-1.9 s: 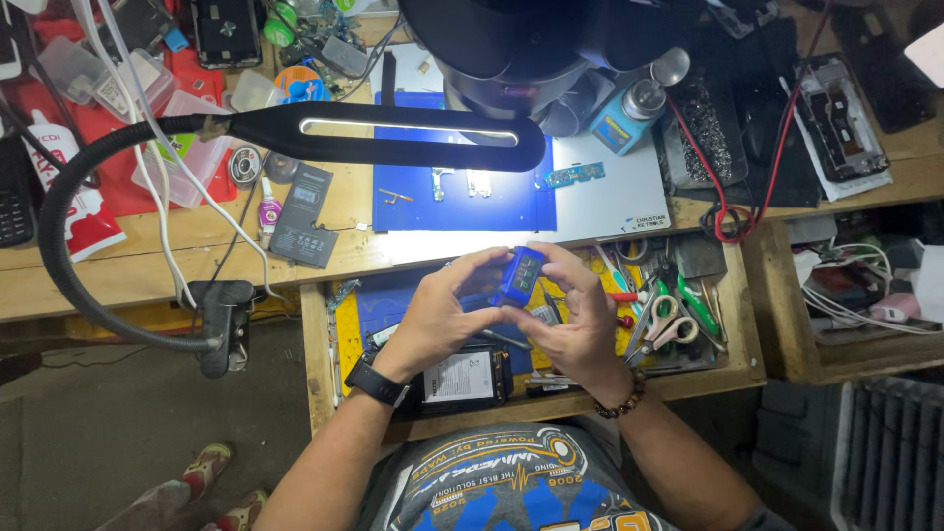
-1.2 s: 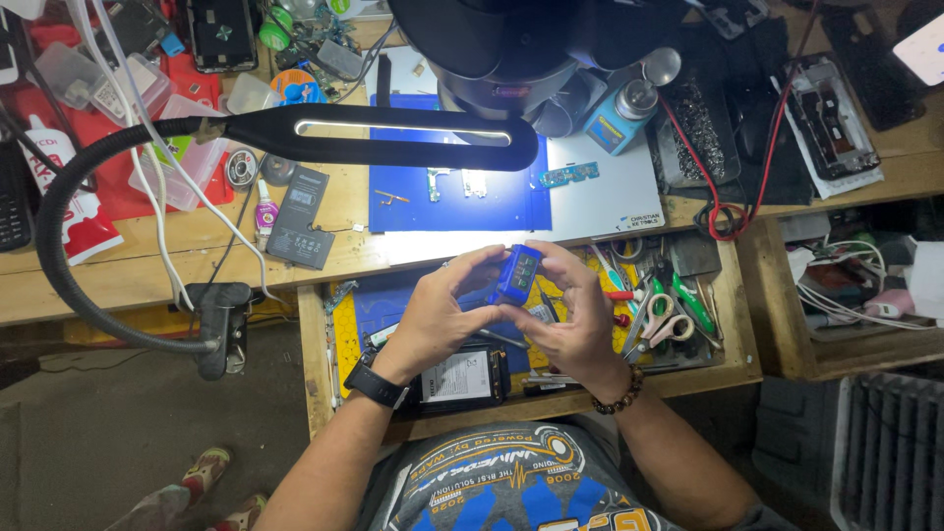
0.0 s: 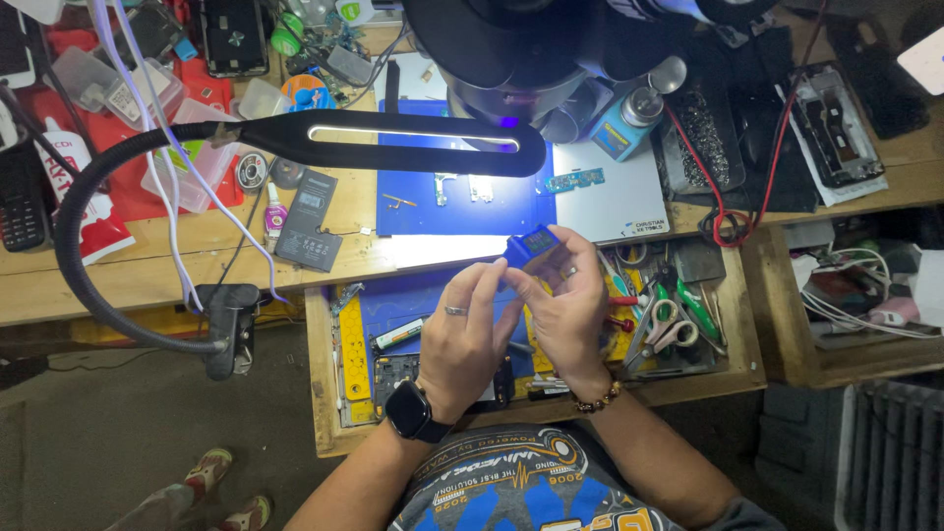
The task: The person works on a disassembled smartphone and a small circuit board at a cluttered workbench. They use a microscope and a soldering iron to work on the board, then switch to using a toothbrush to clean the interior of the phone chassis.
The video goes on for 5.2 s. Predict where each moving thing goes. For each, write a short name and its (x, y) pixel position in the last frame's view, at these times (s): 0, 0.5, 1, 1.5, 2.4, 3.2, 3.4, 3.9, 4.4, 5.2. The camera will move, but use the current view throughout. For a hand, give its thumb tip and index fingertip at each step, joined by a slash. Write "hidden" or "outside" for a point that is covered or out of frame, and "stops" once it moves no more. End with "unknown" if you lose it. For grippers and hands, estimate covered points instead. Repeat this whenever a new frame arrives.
blue and yellow UV curing lamp: (535, 249) (471, 229) (437, 177) (443, 174) (437, 153) (439, 150) (440, 149) (454, 153) stops
left hand: (515, 300)/(500, 259) (488, 264)/(437, 204) (458, 188)/(444, 190) (467, 180)/(467, 161) (460, 174)/(459, 146) (452, 165)/(439, 164) (448, 166)/(441, 152) (468, 163)/(462, 167) (442, 153)/(441, 145) (461, 157)/(441, 152)
right hand: (510, 271)/(546, 226) (492, 277)/(515, 217) (511, 290)/(530, 245) (515, 300)/(530, 259) (517, 305)/(531, 268) (520, 307)/(536, 272) (521, 305)/(536, 273) (519, 303)/(533, 266) stops

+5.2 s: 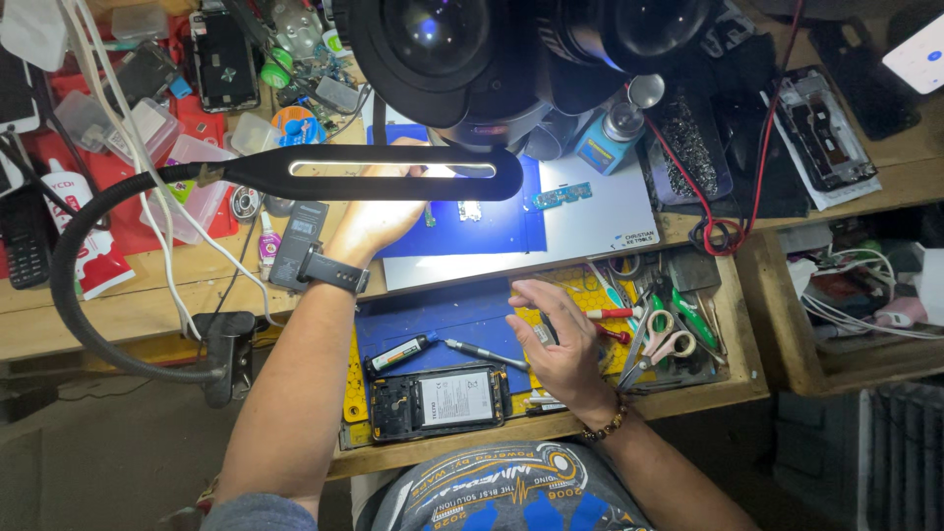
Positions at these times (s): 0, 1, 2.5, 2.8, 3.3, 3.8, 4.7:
phone battery with white label: (456, 398) (456, 398) (456, 398) (456, 398) (456, 398) (456, 398) (446, 375)
black phone chassis with green circuit board: (438, 403) (438, 403) (438, 403) (438, 403) (438, 403) (438, 403) (431, 379)
slim gray metal screwdriver: (484, 354) (484, 354) (484, 354) (484, 354) (484, 354) (443, 335) (486, 306)
left hand: (440, 177)/(421, 173) (438, 192)/(432, 175) (453, 211)/(439, 168) (438, 214)/(405, 161) (334, 307)/(401, 278) (324, 374)/(326, 364) (423, 406)/(416, 362)
right hand: (505, 315)/(514, 277) (503, 317)/(516, 281) (494, 313)/(500, 278) (497, 310)/(502, 277) (368, 481)/(321, 410) (442, 337)/(441, 321) (470, 372)/(466, 343)

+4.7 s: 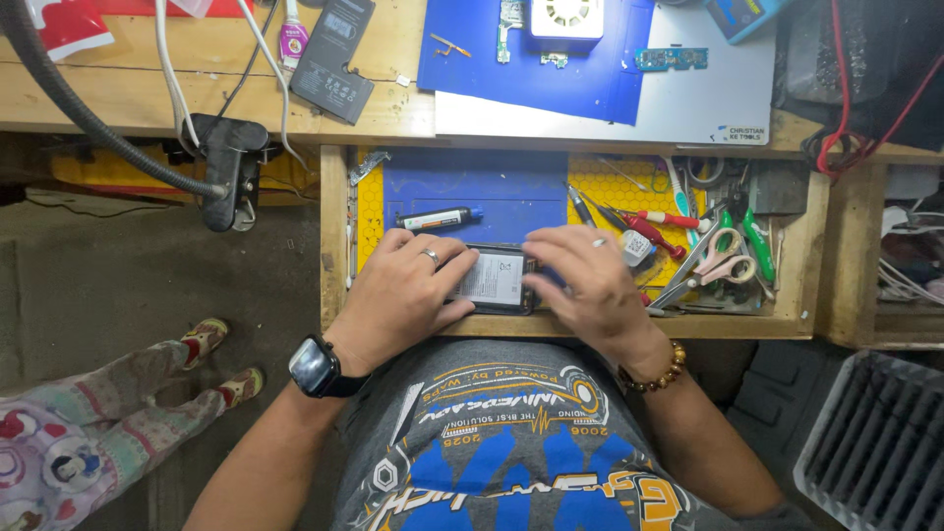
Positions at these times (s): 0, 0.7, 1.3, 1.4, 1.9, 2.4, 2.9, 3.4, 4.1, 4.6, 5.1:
phone battery with white label: (491, 277) (479, 250) (503, 222) (511, 218) (524, 212) (510, 230) (498, 236) (508, 231) (527, 206) (534, 192) (536, 199)
left hand: (468, 307)/(470, 256) (445, 277)/(450, 230) (435, 274)/(432, 266) (434, 278)/(435, 270) (404, 257)/(407, 244) (411, 250)/(408, 240) (416, 242)/(409, 241) (415, 242)/(410, 238) (421, 234)/(415, 233) (420, 234)/(417, 226) (420, 238)/(416, 225)
right hand: (529, 280)/(533, 247) (515, 266)/(508, 243) (540, 223)/(530, 213) (548, 218)/(537, 208) (562, 216)/(551, 206) (542, 236)/(535, 224) (536, 247)/(527, 232) (543, 243)/(540, 225) (553, 239)/(554, 216) (558, 232)/(558, 199) (628, 247)/(636, 225)

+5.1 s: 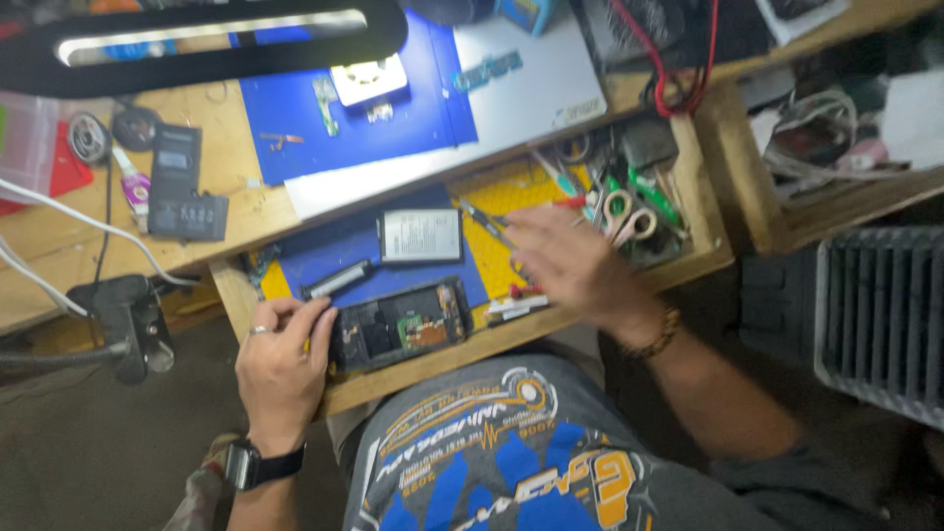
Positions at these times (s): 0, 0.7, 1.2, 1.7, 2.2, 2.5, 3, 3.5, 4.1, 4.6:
right hand: (516, 257)/(513, 235) (567, 231)/(562, 217) (447, 278)/(436, 244) (466, 318)/(457, 305) (546, 288)/(555, 283) (577, 278)/(584, 276) (756, 138)/(754, 143) (772, 8)/outside outside outside

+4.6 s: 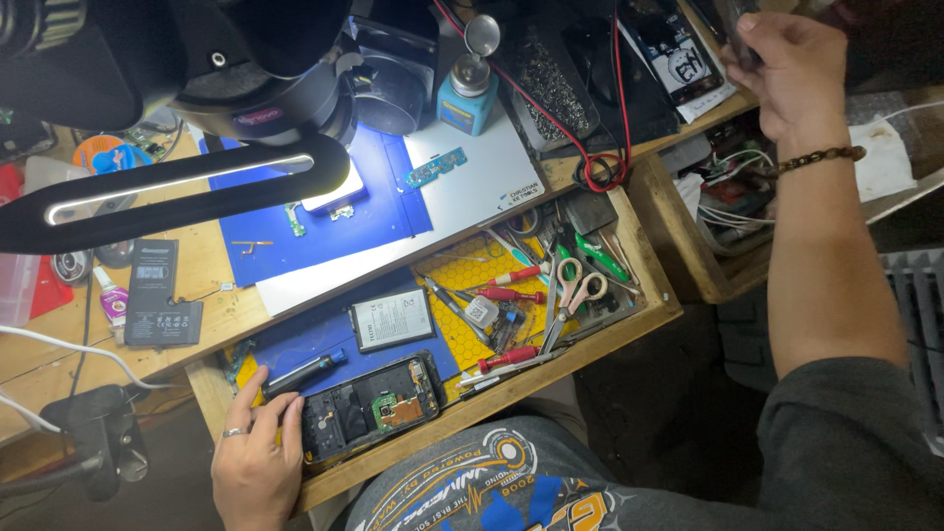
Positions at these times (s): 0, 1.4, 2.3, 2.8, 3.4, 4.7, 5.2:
black phone midframe with orange flex cable: hidden hidden hidden hidden (472, 305) (359, 433) (351, 436)
disassembled phone body with silver edges: (737, 27) (747, 41) (699, 36) (633, 145) (527, 321) (437, 337) (456, 321)
left hand: (296, 402)/(290, 398) (354, 398)/(335, 381) (295, 424)/(270, 414) (246, 422)/(239, 411) (246, 434)/(248, 419) (292, 455)/(286, 421) (288, 464)/(277, 430)
right hand: (747, 18)/(743, 23) (771, 51)/(754, 40) (661, 89)/(711, 32) (583, 200)/(618, 131) (537, 363)/(539, 274) (476, 380)/(466, 293) (491, 360)/(486, 275)

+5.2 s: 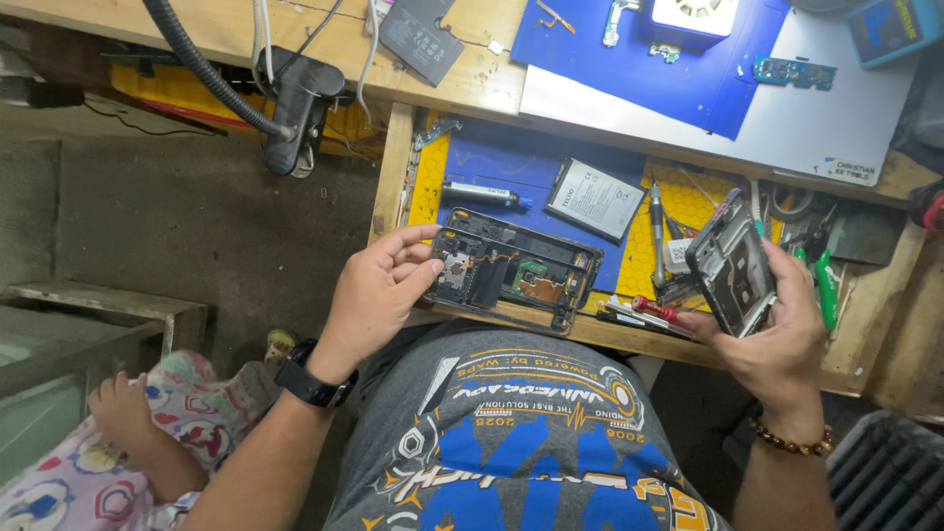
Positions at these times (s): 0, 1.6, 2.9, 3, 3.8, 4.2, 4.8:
black phone midframe with orange flex cable: (501, 285) (530, 289) (536, 310) (539, 310) (548, 303) (546, 302) (534, 316)
left hand: (437, 267)/(440, 230) (461, 272)/(464, 235) (474, 288)/(482, 254) (472, 281)/(484, 252) (479, 296)/(487, 247) (478, 294)/(483, 244) (487, 280)/(514, 258)
right hand: (681, 320)/(756, 242) (911, 229)/(922, 213) (572, 285)/(563, 280) (572, 282)/(562, 279) (573, 279)/(563, 282) (570, 280)/(559, 285) (563, 291)/(555, 286)

